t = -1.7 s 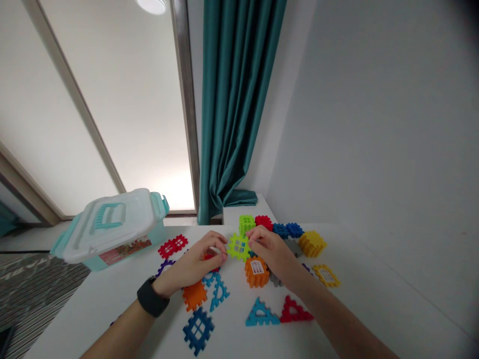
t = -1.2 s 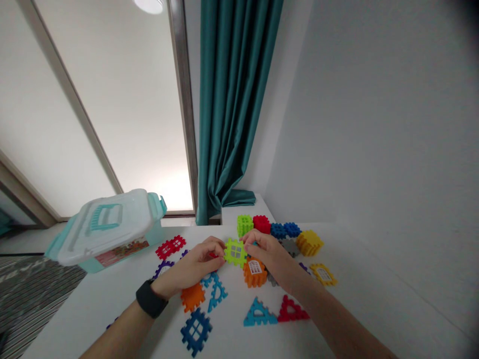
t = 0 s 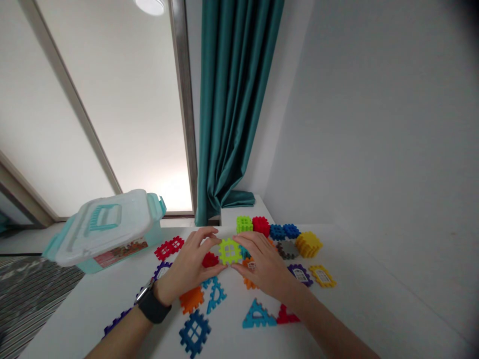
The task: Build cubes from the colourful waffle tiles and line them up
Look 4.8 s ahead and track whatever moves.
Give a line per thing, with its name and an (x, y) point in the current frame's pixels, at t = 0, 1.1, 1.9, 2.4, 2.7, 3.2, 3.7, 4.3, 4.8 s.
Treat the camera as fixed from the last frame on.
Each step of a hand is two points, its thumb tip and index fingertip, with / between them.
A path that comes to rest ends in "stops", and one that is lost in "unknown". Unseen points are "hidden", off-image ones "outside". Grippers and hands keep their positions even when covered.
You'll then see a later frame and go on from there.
lime green square window tile: (230, 251) (249, 226) (245, 222) stops
left hand: (222, 264)/(222, 246) (222, 270)/(224, 260) (220, 268)/(225, 259) (221, 269)/(225, 259) (221, 269)/(224, 259) (221, 269)/(224, 259) (219, 266)/(223, 259) (165, 282)/(173, 272) (141, 318)/(156, 283)
right hand: (234, 263)/(230, 241) (256, 236)/(255, 229) (248, 226)/(248, 220) (250, 227)/(248, 220) (250, 228)/(248, 220) (253, 235)/(251, 228) (252, 258)/(245, 252) (223, 290)/(215, 285) (208, 336)/(197, 337)

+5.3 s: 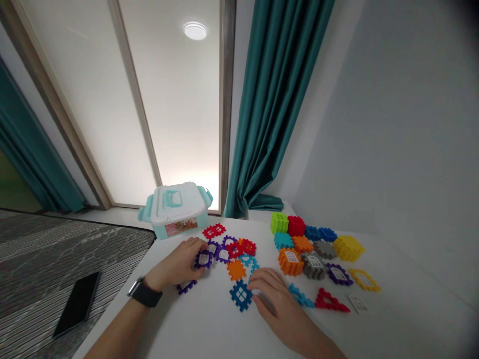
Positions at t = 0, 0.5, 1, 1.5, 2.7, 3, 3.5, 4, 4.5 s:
purple tile with white window: (203, 259) (238, 277) (244, 283) (251, 279) (248, 275) (249, 275) (256, 281) (253, 280) (248, 274)
left hand: (200, 270)/(208, 255) (232, 292)/(240, 276) (241, 300)/(246, 276) (241, 292)/(247, 265) (244, 289)/(243, 264) (247, 291)/(245, 268) (249, 282)/(244, 291) (248, 288)/(248, 284) (240, 286)/(241, 266)
right hand: (257, 298)/(247, 296) (257, 293)/(248, 290) (259, 292)/(252, 293) (258, 278)/(261, 282) (262, 287)/(254, 281) (264, 289)/(255, 286) (265, 273)/(262, 280) (264, 282)/(259, 285) (262, 289)/(255, 284)

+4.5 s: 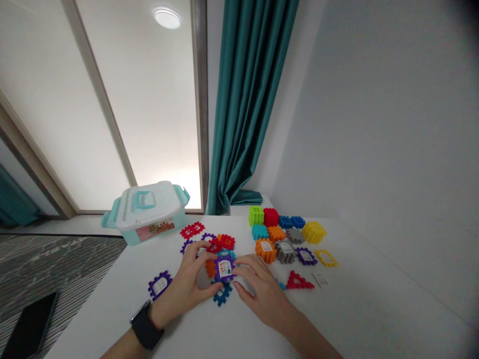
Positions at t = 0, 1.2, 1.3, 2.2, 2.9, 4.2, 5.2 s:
purple tile with white window: (225, 268) (230, 271) (231, 269) (246, 262) (313, 269) (306, 254) (306, 254)
left hand: (217, 282)/(218, 262) (224, 286)/(222, 262) (224, 285)/(223, 263) (239, 277)/(238, 256) (274, 290)/(279, 293) (267, 289)/(273, 292) (268, 290)/(273, 293)
right hand: (237, 281)/(231, 277) (236, 282)/(232, 269) (236, 282)/(233, 269) (253, 275)/(248, 266) (316, 281)/(314, 270) (310, 264)/(306, 253) (311, 263)/(307, 254)

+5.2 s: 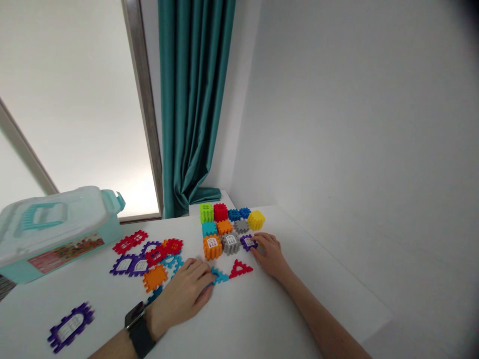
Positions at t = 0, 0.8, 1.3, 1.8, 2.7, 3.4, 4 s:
purple tile with white window: (123, 264) (123, 264) (119, 268) (125, 264) (125, 270) (153, 275) (161, 280)
left hand: (210, 286)/(215, 288) (180, 275)/(184, 278) (119, 272)/(125, 272) (114, 279)/(120, 270) (112, 283)/(118, 270) (138, 289)/(136, 284) (146, 297)/(142, 294)
right hand: (253, 249)/(250, 241) (219, 268)/(210, 265) (158, 305)/(148, 303) (164, 312)/(146, 311) (163, 310)/(147, 312) (172, 293)/(158, 280) (173, 286)/(161, 279)

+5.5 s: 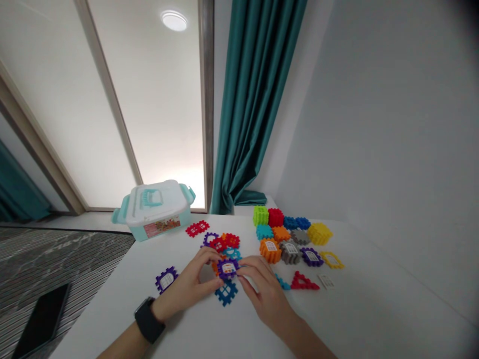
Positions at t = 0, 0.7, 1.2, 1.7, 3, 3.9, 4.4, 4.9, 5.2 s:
purple tile with white window: (228, 268) (224, 272) (226, 275) (230, 267) (228, 274) (236, 271) (275, 279) (324, 273) (314, 255)
left hand: (223, 280)/(224, 266) (218, 262)/(216, 275) (220, 277)/(221, 264) (219, 275)/(222, 267) (222, 288)/(224, 263) (234, 289)/(231, 264) (271, 295)/(268, 271) (284, 296)/(294, 287) (280, 294)/(292, 287)
right hand: (242, 278)/(235, 278) (240, 280)/(232, 271) (237, 287)/(228, 271) (239, 281)/(233, 267) (239, 286)/(229, 268) (244, 283)/(238, 269) (284, 295)/(278, 279) (332, 286)/(327, 275) (324, 267)/(318, 257)

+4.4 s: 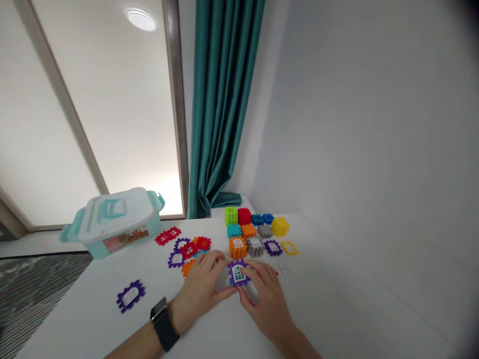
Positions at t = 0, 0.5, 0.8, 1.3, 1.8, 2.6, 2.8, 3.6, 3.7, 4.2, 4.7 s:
purple tile with white window: (238, 273) (281, 260) (275, 246) stops
left hand: (235, 289)/(232, 267) (247, 287)/(256, 277) (244, 286)/(254, 277) (244, 286)/(254, 278) (244, 286)/(254, 277) (245, 286)/(254, 278) (245, 287)/(254, 279) (178, 263)/(182, 262) (173, 260)/(177, 261) (170, 272)/(177, 265) (167, 275)/(170, 272)
right hand: (246, 286)/(240, 273) (287, 271)/(283, 261) (282, 255)/(278, 247) (278, 253)/(274, 246) (279, 254)/(274, 246) (280, 253)/(276, 245) (284, 250)/(279, 246) (210, 265)/(203, 265) (201, 272)/(194, 272) (200, 296)/(187, 290) (201, 295)/(187, 290)

